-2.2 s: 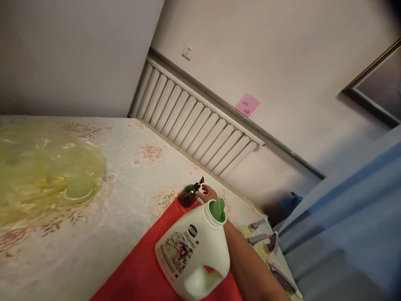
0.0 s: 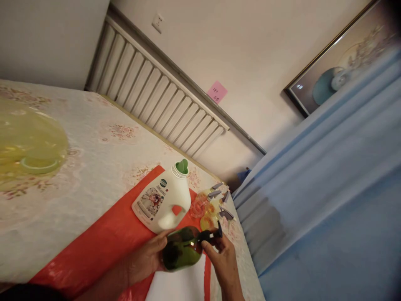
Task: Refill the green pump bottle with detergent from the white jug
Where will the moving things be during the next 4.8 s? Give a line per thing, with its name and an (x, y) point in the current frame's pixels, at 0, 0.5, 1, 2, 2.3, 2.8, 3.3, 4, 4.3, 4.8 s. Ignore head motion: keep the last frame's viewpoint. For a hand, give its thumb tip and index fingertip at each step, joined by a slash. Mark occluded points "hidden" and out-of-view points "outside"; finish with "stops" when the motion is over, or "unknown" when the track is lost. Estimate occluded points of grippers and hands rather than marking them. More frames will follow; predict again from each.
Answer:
dark green bottle: (180, 250) (175, 246) (173, 245) (174, 246) (173, 244) (173, 242) (173, 242) (173, 243) (173, 243) (172, 239)
black pump head with tube: (211, 236) (204, 231) (202, 230) (204, 234) (210, 231) (227, 230) (234, 233) (239, 237) (241, 238) (230, 244)
left hand: (169, 236)/(182, 230) (166, 229)/(182, 232) (167, 228)/(181, 233) (168, 228)/(181, 233) (167, 226)/(181, 231) stops
right hand: (204, 240)/(205, 233) (195, 237)/(200, 223) (195, 237)/(201, 223) (196, 238)/(203, 224) (207, 235)/(213, 223) (226, 233)/(232, 222) (234, 235)/(239, 229) (240, 239)/(245, 234) (242, 239)/(247, 236) (228, 243)/(230, 242)

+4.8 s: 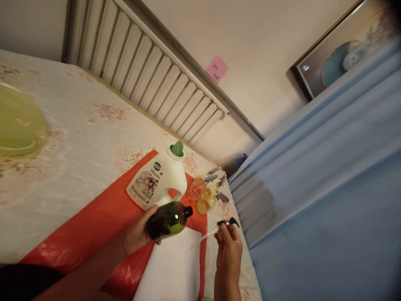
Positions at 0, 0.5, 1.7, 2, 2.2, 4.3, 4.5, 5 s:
dark green bottle: (167, 221) (167, 221) (170, 222) (172, 228) (171, 232) (147, 239) (148, 237) (155, 219)
black pump head with tube: (224, 224) (188, 237) (180, 241) stops
white detergent jug: (158, 179) (158, 179) (158, 179) (158, 179) (158, 179) (150, 174) (157, 160) (198, 191)
left hand: (160, 207)/(173, 207) (159, 206)/(172, 208) (161, 209)/(175, 209) (163, 222)/(175, 212) (163, 236)/(178, 215) (141, 253)/(158, 217) (141, 252)/(157, 214) (150, 235)/(161, 203)
right hand: (222, 223)/(224, 222) (186, 241)/(185, 232) (180, 232)/(185, 213) (183, 232)/(187, 213) (183, 234)/(186, 215) (167, 179)/(170, 178) (174, 164)/(178, 164) (216, 186)/(220, 188)

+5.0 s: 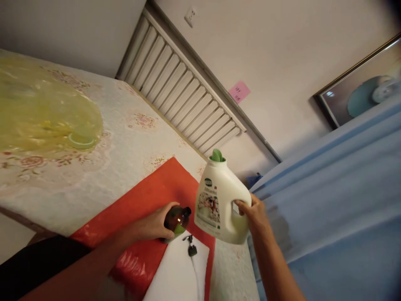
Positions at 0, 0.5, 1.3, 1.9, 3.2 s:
white detergent jug: (222, 201) (227, 221) (238, 261) (237, 258) (238, 253)

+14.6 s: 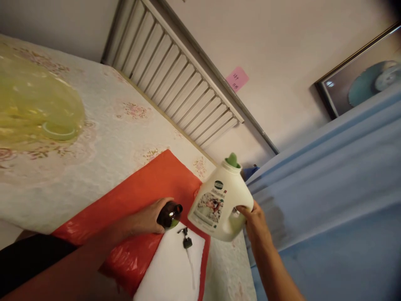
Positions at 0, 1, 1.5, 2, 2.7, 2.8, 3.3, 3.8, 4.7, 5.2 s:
dark green bottle: (169, 215) (170, 215) (168, 216) (169, 214) (170, 213) (169, 213) (172, 207) (164, 224) (162, 227) (163, 228)
black pump head with tube: (187, 242) (187, 242) (187, 242) (187, 242) (187, 242) (187, 242) (187, 242) (187, 242) (188, 238) (201, 215)
white detergent jug: (221, 201) (171, 174) stops
left hand: (168, 229)/(178, 206) (168, 231)/(176, 200) (162, 230)/(170, 199) (169, 225)/(171, 200) (170, 223)/(170, 198) (170, 222)/(170, 198) (175, 216)/(171, 191) (166, 235)/(164, 206) (163, 238)/(163, 209) (162, 239)/(163, 211)
right hand: (238, 206)/(237, 198) (185, 184)/(189, 176) (190, 246)/(189, 240) (177, 270)/(173, 261) (179, 274)/(175, 268) (179, 275)/(176, 269) (180, 275)/(176, 268) (180, 276)/(175, 268) (191, 246)/(193, 236) (204, 223)/(201, 217)

